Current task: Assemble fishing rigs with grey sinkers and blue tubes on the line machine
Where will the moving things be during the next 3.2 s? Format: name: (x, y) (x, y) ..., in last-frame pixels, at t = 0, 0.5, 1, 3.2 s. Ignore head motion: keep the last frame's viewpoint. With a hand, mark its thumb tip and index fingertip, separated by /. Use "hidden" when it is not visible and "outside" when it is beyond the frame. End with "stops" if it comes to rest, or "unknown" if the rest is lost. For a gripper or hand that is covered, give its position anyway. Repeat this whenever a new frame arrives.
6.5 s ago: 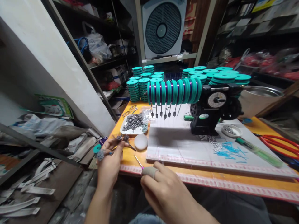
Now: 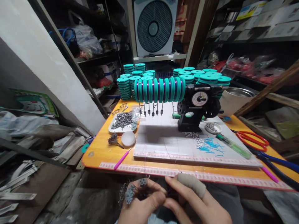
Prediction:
bundle of black line stoppers on wires: (123, 192) (104, 157) (112, 155) (112, 155)
bunch of grey rig beads: (130, 194) (62, 194) hidden (124, 179)
thin fishing line: hidden hidden (148, 178) (153, 191)
left hand: (165, 188)/(159, 194) (107, 159)/(105, 164) unknown

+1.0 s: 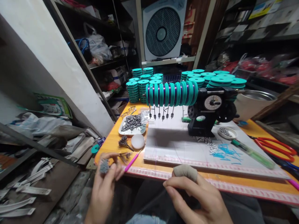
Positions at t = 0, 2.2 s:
thin fishing line: (161, 180) (166, 194)
right hand: (171, 187)/(166, 190) (181, 193)/(176, 201)

